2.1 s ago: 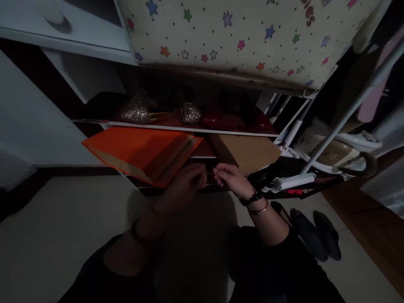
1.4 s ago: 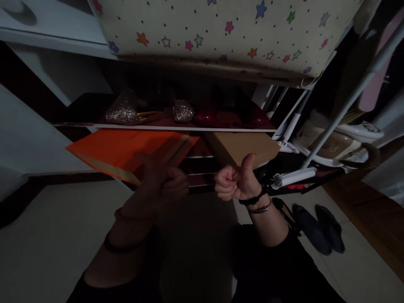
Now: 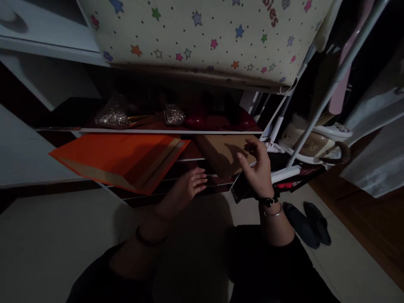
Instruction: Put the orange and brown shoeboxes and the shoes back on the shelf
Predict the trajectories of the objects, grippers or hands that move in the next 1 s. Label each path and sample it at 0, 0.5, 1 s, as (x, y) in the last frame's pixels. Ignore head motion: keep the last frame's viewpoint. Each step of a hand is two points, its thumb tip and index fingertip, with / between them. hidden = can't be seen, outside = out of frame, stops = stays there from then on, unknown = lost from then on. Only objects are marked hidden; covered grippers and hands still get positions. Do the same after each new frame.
left hand: (198, 169)/(204, 172) (207, 167)/(216, 166) (193, 164)/(196, 159)
right hand: (238, 155)/(245, 142) (227, 178)/(231, 153) (246, 161)/(256, 149)

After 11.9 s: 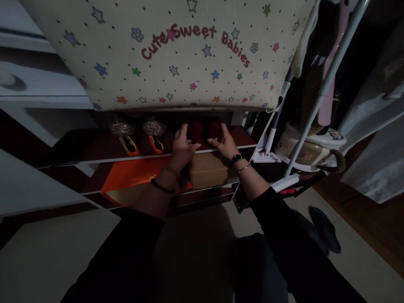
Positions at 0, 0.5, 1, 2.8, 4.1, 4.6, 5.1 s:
left hand: (201, 145)/(188, 123) (201, 148)/(187, 124) (141, 148)/(107, 122) (119, 180)/(109, 177) (117, 186)/(100, 178) (179, 189)/(161, 151) (165, 252)/(154, 214)
right hand: (206, 138)/(215, 122) (208, 140)/(219, 122) (150, 152)/(172, 126) (239, 164)/(245, 158) (242, 172)/(249, 165) (203, 183)/(210, 150) (213, 230)/(203, 171)

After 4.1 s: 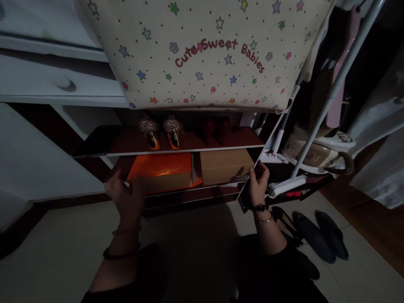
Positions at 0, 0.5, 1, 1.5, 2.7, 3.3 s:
brown cardboard shoebox: (225, 165) (225, 165) (225, 165) (225, 165) (226, 167) (235, 164)
left hand: (138, 176)/(124, 169) (197, 178)/(181, 145) (189, 226)/(184, 192) unknown
right hand: (250, 169)/(256, 164) (217, 174)/(223, 146) (227, 214)/(218, 163) (227, 213)/(222, 157) (226, 178)/(227, 180) (219, 180)/(225, 165)

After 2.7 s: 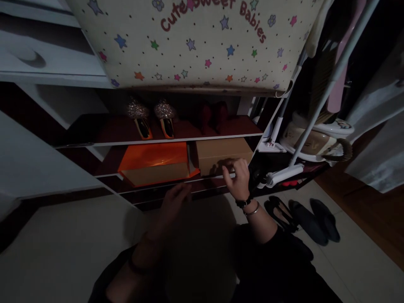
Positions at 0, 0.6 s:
brown cardboard shoebox: (223, 156) (232, 152)
left hand: (194, 186)/(189, 196) (213, 183)/(217, 178)
right hand: (224, 167)/(225, 169) (216, 169)/(222, 155)

